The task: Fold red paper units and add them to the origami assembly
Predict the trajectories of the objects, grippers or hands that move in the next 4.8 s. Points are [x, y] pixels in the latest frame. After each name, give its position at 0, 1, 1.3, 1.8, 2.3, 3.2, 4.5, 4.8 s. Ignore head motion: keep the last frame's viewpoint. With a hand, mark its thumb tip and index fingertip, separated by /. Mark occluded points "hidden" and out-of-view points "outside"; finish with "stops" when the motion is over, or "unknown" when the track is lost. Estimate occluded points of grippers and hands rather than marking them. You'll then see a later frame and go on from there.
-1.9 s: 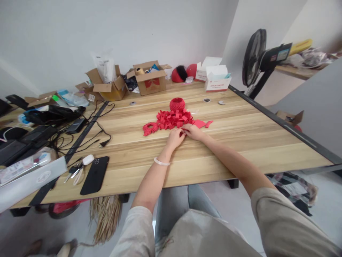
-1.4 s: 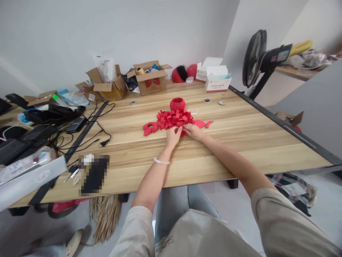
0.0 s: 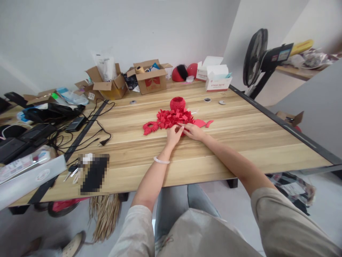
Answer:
left hand: [183, 127]/[183, 129] [184, 130]/[185, 132] [184, 131]/[185, 132] [184, 132]/[186, 133] [184, 127]/[183, 129] [182, 127]/[182, 127] [177, 127]/[177, 129] [180, 128]/[179, 129]
right hand: [183, 131]/[178, 124] [184, 133]/[181, 132] [185, 133]/[182, 132] [184, 133]/[182, 133] [185, 129]/[181, 129] [183, 129]/[179, 124] [186, 126]/[182, 120] [184, 129]/[180, 122]

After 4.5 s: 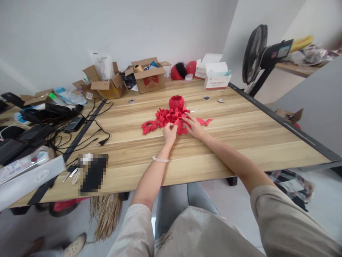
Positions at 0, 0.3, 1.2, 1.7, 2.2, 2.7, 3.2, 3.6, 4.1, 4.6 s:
left hand: [175, 126]/[176, 128] [179, 127]/[178, 128] [179, 125]/[180, 124] [178, 126]/[178, 126] [180, 126]/[181, 126] [181, 126]/[182, 124] [180, 126]/[182, 126] [181, 126]/[182, 127] [182, 127]/[183, 127] [180, 125]/[180, 125]
right hand: [185, 125]/[181, 118] [182, 128]/[179, 121] [182, 128]/[179, 125] stops

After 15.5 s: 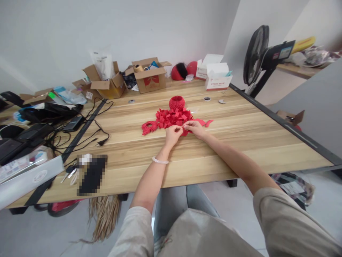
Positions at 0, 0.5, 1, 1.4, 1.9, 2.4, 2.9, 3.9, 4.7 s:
small red paper piece: [183, 127] [185, 128] [188, 125] [189, 123] hidden hidden hidden hidden hidden
left hand: [182, 129]/[183, 130] [183, 129]/[184, 130] [179, 127]/[181, 127] [184, 133]/[185, 133] [186, 135]/[186, 131] [186, 136]/[187, 133] [187, 136]/[186, 134] [187, 136]/[187, 134] [188, 134]/[188, 134]
right hand: [184, 128]/[184, 127] [186, 127]/[186, 127] [186, 124]/[189, 126] [190, 120]/[190, 115] [188, 128]/[188, 124] [187, 129]/[186, 122] [187, 127]/[185, 125] stops

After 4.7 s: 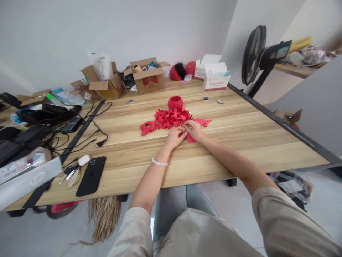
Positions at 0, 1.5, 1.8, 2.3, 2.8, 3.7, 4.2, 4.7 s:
small red paper piece: [188, 136] [181, 131] stops
left hand: [187, 134]/[187, 134] [177, 129]/[179, 130] [178, 129]/[179, 130] [178, 130]/[179, 130] [178, 129]/[178, 130] [178, 129]/[178, 130] [177, 129]/[177, 129] [180, 129]/[180, 128]

